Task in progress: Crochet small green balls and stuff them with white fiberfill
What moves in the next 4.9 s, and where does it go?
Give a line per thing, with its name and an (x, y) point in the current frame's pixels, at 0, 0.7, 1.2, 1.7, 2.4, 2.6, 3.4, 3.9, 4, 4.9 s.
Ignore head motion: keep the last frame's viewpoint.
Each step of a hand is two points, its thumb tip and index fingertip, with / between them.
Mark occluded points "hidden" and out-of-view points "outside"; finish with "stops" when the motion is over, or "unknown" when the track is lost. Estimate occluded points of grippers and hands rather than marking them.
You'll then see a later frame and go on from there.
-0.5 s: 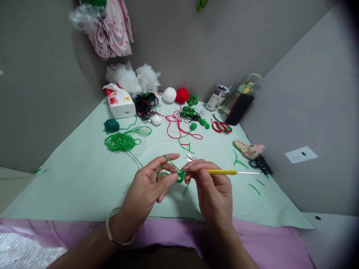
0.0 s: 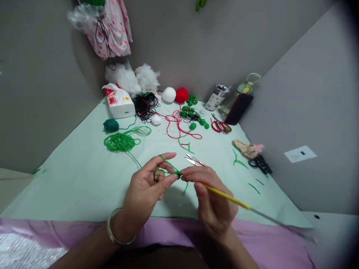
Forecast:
yellow-handled crochet hook: (225, 196) (220, 185) (215, 177) (221, 171) (219, 203) (220, 177) (225, 175) (220, 171) (221, 171) (222, 181)
left hand: (180, 171)/(174, 156) (182, 173)/(180, 157) (183, 173)/(182, 159) (178, 172)/(180, 160) (180, 170)/(181, 157) (182, 173)/(180, 157) (178, 171)/(177, 160) (182, 174)/(177, 153) (180, 173)/(176, 154) (185, 175)/(182, 159)
right hand: (196, 182)/(185, 181) (189, 176)/(179, 172) (193, 171)/(184, 173) (204, 169)/(192, 173) (191, 182)/(180, 176) (199, 172)/(188, 174) (206, 171)/(194, 174) (204, 170)/(192, 174) (204, 169)/(192, 175) (195, 174)/(185, 173)

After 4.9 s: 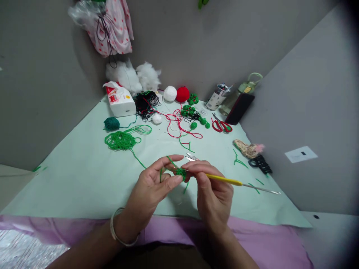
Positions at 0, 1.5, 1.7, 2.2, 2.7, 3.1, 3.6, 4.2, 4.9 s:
yellow-handled crochet hook: (223, 179) (219, 175) (216, 177) (209, 169) (211, 169) (219, 171) (224, 198) (219, 174) (216, 172)
left hand: (186, 173)/(183, 158) (184, 172)/(187, 162) (184, 173)/(186, 163) (174, 169)/(176, 156) (176, 169)/(179, 156) (178, 170)/(177, 155) (178, 173)/(176, 157) (182, 171)/(179, 152) (183, 171)/(181, 158)
right hand: (196, 172)/(186, 171) (196, 172)/(188, 172) (195, 173)/(187, 174) (197, 166)/(188, 170) (198, 166)/(190, 170) (202, 168)/(191, 171) (193, 183)/(183, 181) (199, 170)/(189, 172) (194, 168)/(186, 167)

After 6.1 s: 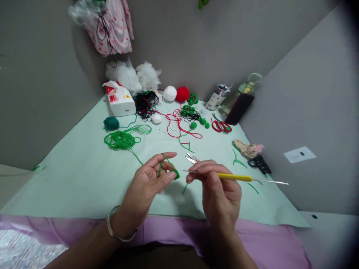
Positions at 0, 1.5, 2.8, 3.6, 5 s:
yellow-handled crochet hook: (231, 176) (217, 166) (226, 172) (215, 164) (215, 164)
left hand: (178, 169)/(177, 154) (182, 172)/(169, 144) (179, 169)/(180, 157) (178, 174)/(183, 158) (182, 176)/(181, 157)
right hand: (210, 171)/(198, 173) (204, 165)/(193, 172) (205, 169)/(194, 171) (204, 162)/(196, 169) (205, 164)/(198, 174)

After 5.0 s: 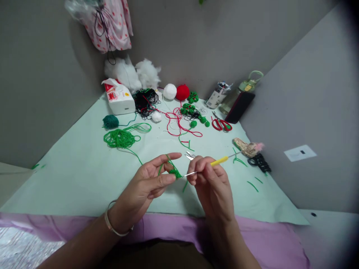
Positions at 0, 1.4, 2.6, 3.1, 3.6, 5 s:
yellow-handled crochet hook: (215, 162) (214, 168) (201, 220) (218, 181) (224, 173) (220, 175)
left hand: (181, 174)/(180, 155) (180, 169)/(178, 155) (177, 171)/(174, 152) (180, 170)/(179, 153) (178, 165)/(180, 156) (179, 168)/(177, 154)
right hand: (205, 162)/(198, 172) (197, 164)/(189, 168) (181, 183)/(172, 178) (193, 173)/(184, 173) (198, 169)/(189, 169) (199, 170)/(189, 171)

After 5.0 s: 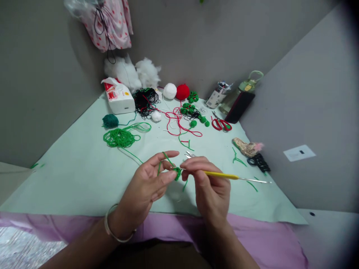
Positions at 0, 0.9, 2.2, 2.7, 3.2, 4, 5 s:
yellow-handled crochet hook: (220, 175) (219, 166) (196, 206) (217, 172) (226, 181) (228, 190) (221, 188)
right hand: (199, 170)/(189, 171) (201, 164)/(192, 166) (182, 177)/(174, 169) (194, 167)/(186, 166) (200, 175)/(189, 176) (198, 180)/(187, 177) (194, 174)/(184, 169)

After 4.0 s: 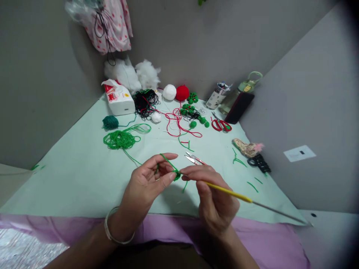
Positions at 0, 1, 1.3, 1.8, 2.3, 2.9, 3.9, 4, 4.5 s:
yellow-handled crochet hook: (228, 191) (221, 189) (217, 175) (225, 173) (217, 215) (216, 188) (222, 172) (226, 180) (227, 193)
right hand: (198, 181)/(187, 178) (193, 175)/(183, 170) (194, 169)/(186, 169) (204, 170)/(193, 171) (185, 187)/(176, 180) (187, 178)/(180, 171) (203, 170)/(191, 171) (201, 174)/(190, 174) (196, 180)/(186, 177)

